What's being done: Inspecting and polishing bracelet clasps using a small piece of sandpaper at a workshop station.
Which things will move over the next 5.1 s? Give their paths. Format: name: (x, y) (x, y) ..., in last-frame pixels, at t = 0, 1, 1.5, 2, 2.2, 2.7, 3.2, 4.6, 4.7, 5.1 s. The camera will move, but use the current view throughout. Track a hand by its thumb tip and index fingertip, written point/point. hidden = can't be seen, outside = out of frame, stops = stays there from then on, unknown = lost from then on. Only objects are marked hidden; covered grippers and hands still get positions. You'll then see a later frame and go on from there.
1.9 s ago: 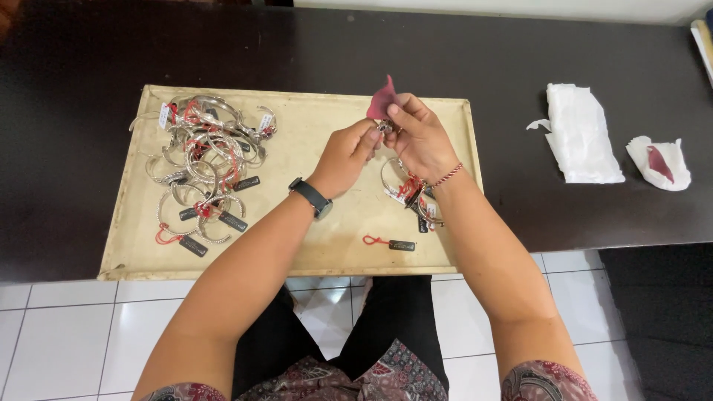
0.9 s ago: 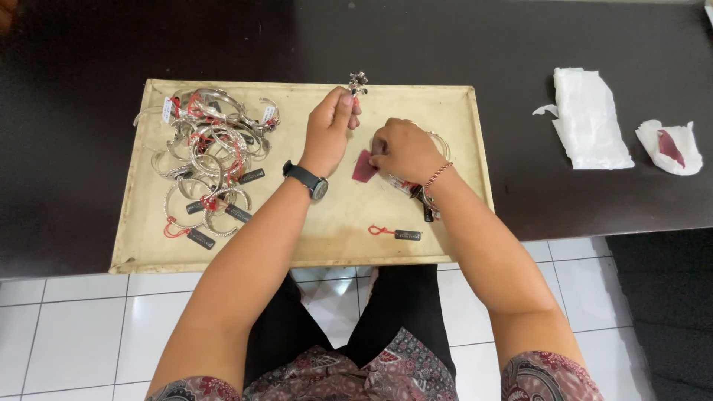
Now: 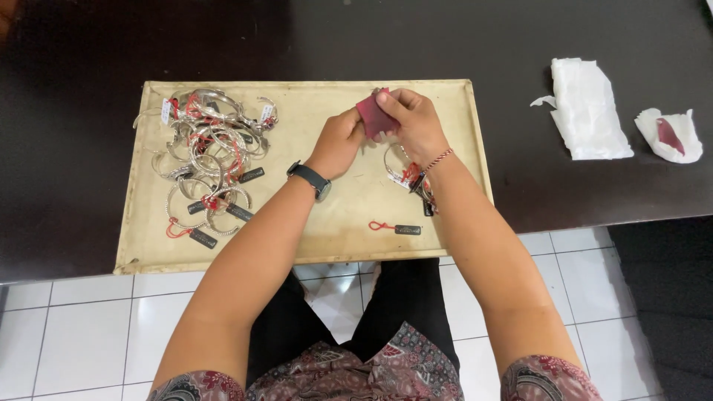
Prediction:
small maroon sandpaper piece: (375, 116) (375, 123) (379, 113) (373, 115) (374, 129) (375, 117) (401, 116) (384, 111) stops
silver bracelet with dark stones: (379, 96) (376, 100) (376, 101) (376, 102) (376, 102) (373, 117) (364, 98) (360, 99) stops
left hand: (360, 122)/(376, 113) (367, 119)/(378, 119) (370, 119)/(376, 132) (367, 123)/(375, 132) (372, 119)/(374, 128) (367, 121)/(374, 129) (366, 111)/(372, 117) (372, 126)/(368, 128) (370, 124)/(366, 124) (373, 123)/(371, 130)
right hand: (374, 97)/(377, 105) (368, 104)/(376, 106) (383, 95)/(385, 110) (374, 100)/(380, 111) (366, 115)/(377, 107) (371, 103)/(379, 112) (406, 102)/(401, 83) (383, 93)/(384, 95) (379, 100)/(379, 87) (382, 98)/(377, 90)

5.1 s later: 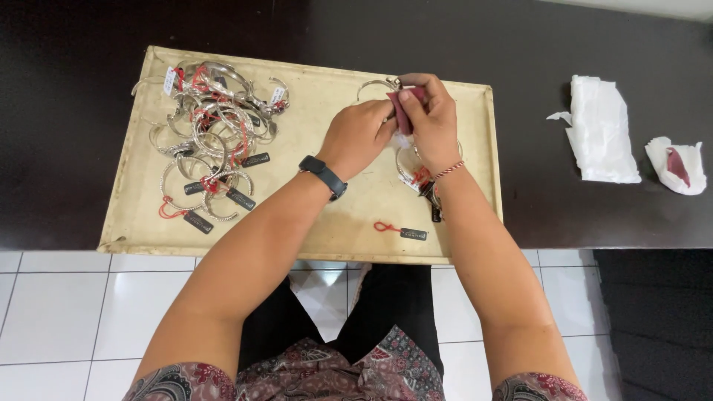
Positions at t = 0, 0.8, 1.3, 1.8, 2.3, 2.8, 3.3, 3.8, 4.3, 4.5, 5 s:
small maroon sandpaper piece: (403, 111) (405, 114) (406, 116) (406, 116) (424, 114) (404, 91) stops
left hand: (391, 118)/(388, 126) (394, 120)/(397, 120) (391, 120)/(397, 117) (392, 120)/(397, 118) (387, 103)/(383, 112) (401, 121)/(398, 124) (396, 117)/(391, 123) (395, 116)/(396, 119) (394, 115)/(394, 118) (396, 117)/(395, 122) (391, 113)/(389, 121)
right hand: (404, 93)/(401, 84) (403, 94)/(404, 85) (404, 97)/(406, 86) (407, 95)/(408, 85) (432, 104)/(425, 80) (413, 82)/(414, 90) (409, 85)/(409, 98) (406, 91)/(414, 85) (406, 92)/(411, 91) stops

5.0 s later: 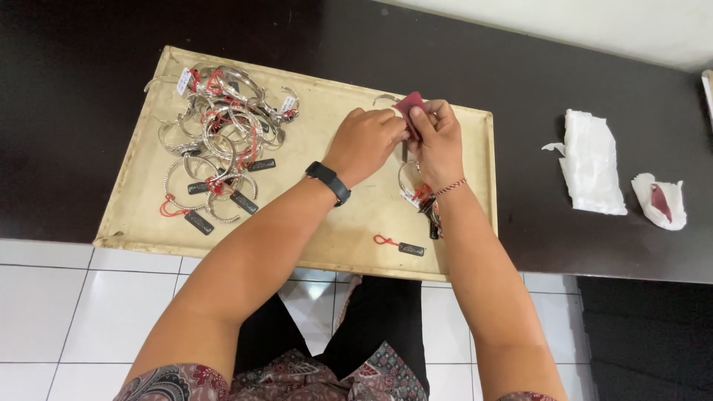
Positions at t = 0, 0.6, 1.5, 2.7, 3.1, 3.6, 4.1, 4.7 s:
silver bracelet with dark stones: (388, 104) (387, 104) (386, 103) (385, 104) (387, 108) (386, 101) (390, 122) (391, 135)
left hand: (400, 131)/(397, 138) (403, 132)/(400, 132) (398, 131)/(396, 134) (398, 133)/(393, 139) (404, 137)/(402, 143) (399, 126)/(395, 133) (387, 108)/(387, 131) (394, 109)/(392, 127)
right hand: (417, 112)/(419, 111) (414, 111)/(418, 108) (413, 112)/(419, 109) (409, 111)/(414, 107) (418, 110)/(421, 111) (409, 114)/(415, 105) (415, 110)/(421, 97) (404, 115)/(399, 120)

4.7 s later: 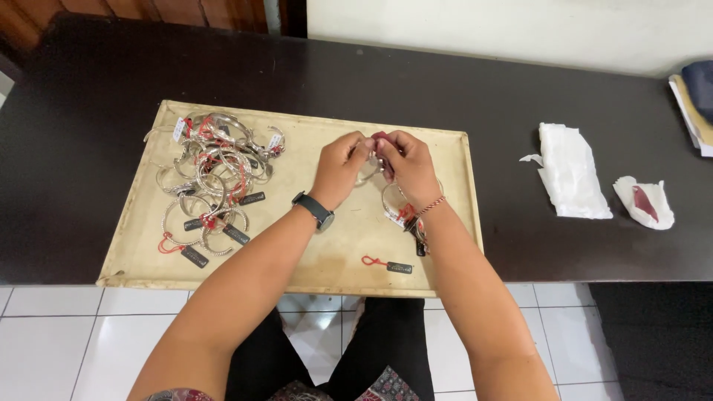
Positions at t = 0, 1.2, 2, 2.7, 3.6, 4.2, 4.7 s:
small maroon sandpaper piece: (382, 141) (381, 160) (381, 161) (378, 165) (378, 157) (376, 167) (375, 180)
silver bracelet with dark stones: (370, 162) (368, 160) (364, 158) (360, 156) (363, 154) (364, 145) (370, 146)
left hand: (369, 138)/(369, 155) (364, 142)/(370, 158) (356, 136)/(364, 151) (351, 132)/(361, 145) (358, 135)/(368, 148) (344, 126)/(352, 141) (345, 129)/(348, 145)
right hand: (380, 143)/(377, 148) (378, 154)/(377, 152) (373, 153)/(373, 148) (374, 152)/(374, 152) (383, 148)/(383, 153) (380, 154)/(378, 142) (373, 159)/(380, 138)

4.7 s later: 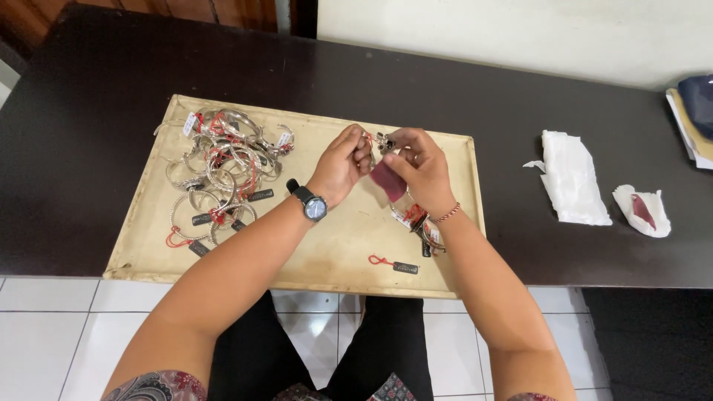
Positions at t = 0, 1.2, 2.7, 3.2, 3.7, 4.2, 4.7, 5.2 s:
small maroon sandpaper piece: (388, 178) (387, 167) (388, 170) (388, 174) (391, 174) (388, 169) (388, 164) (379, 164)
silver bracelet with dark stones: (383, 145) (386, 160) (394, 158) (394, 157) (386, 155) (383, 150) (379, 148) (383, 153)
left hand: (359, 128)/(362, 143) (380, 155)/(382, 170) (374, 145)/(379, 166) (371, 133)/(375, 169) (370, 131)/(370, 165) (367, 129)/(364, 161) (368, 133)/(364, 158) (370, 129)/(367, 166)
right hand: (386, 157)/(394, 137) (384, 159)/(389, 152) (382, 157)/(391, 153) (383, 159)/(390, 154) (384, 160)/(386, 152) (386, 157)/(394, 149) (388, 154)/(388, 145) (380, 159)/(382, 154)

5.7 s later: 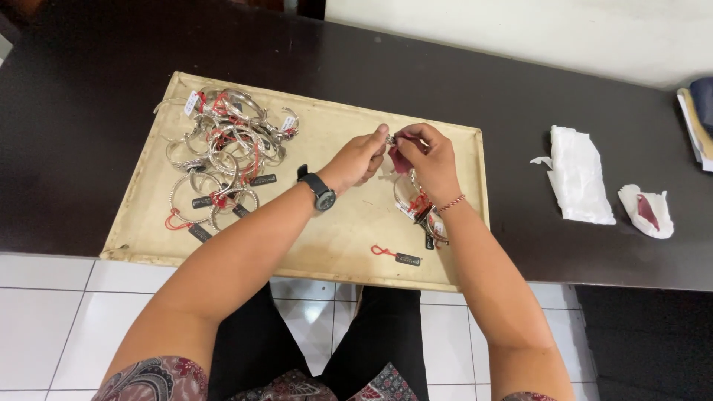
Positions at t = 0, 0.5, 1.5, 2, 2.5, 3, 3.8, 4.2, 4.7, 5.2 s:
small maroon sandpaper piece: (400, 158) (399, 157) (395, 159) (396, 155) (423, 128) (393, 152) (400, 148) stops
silver bracelet with dark stones: (392, 141) (390, 140) (389, 142) (388, 138) (392, 144) (384, 165) (388, 161) (392, 147) hidden hidden
left hand: (386, 122)/(375, 155) (385, 121)/(374, 153) (381, 133)/(372, 155) (376, 134)/(380, 152) (377, 129)/(381, 151) (377, 141)/(380, 157) (386, 140)/(388, 160) (387, 138)/(389, 158) (386, 144)/(392, 150) (393, 154)/(392, 161)
right hand: (396, 145)/(397, 138) (400, 142)/(403, 142) (395, 139)/(399, 141) (399, 140)/(404, 138) (430, 123)/(434, 125) (395, 150)/(397, 140) (404, 140)/(403, 148) (399, 147)/(400, 147) stops

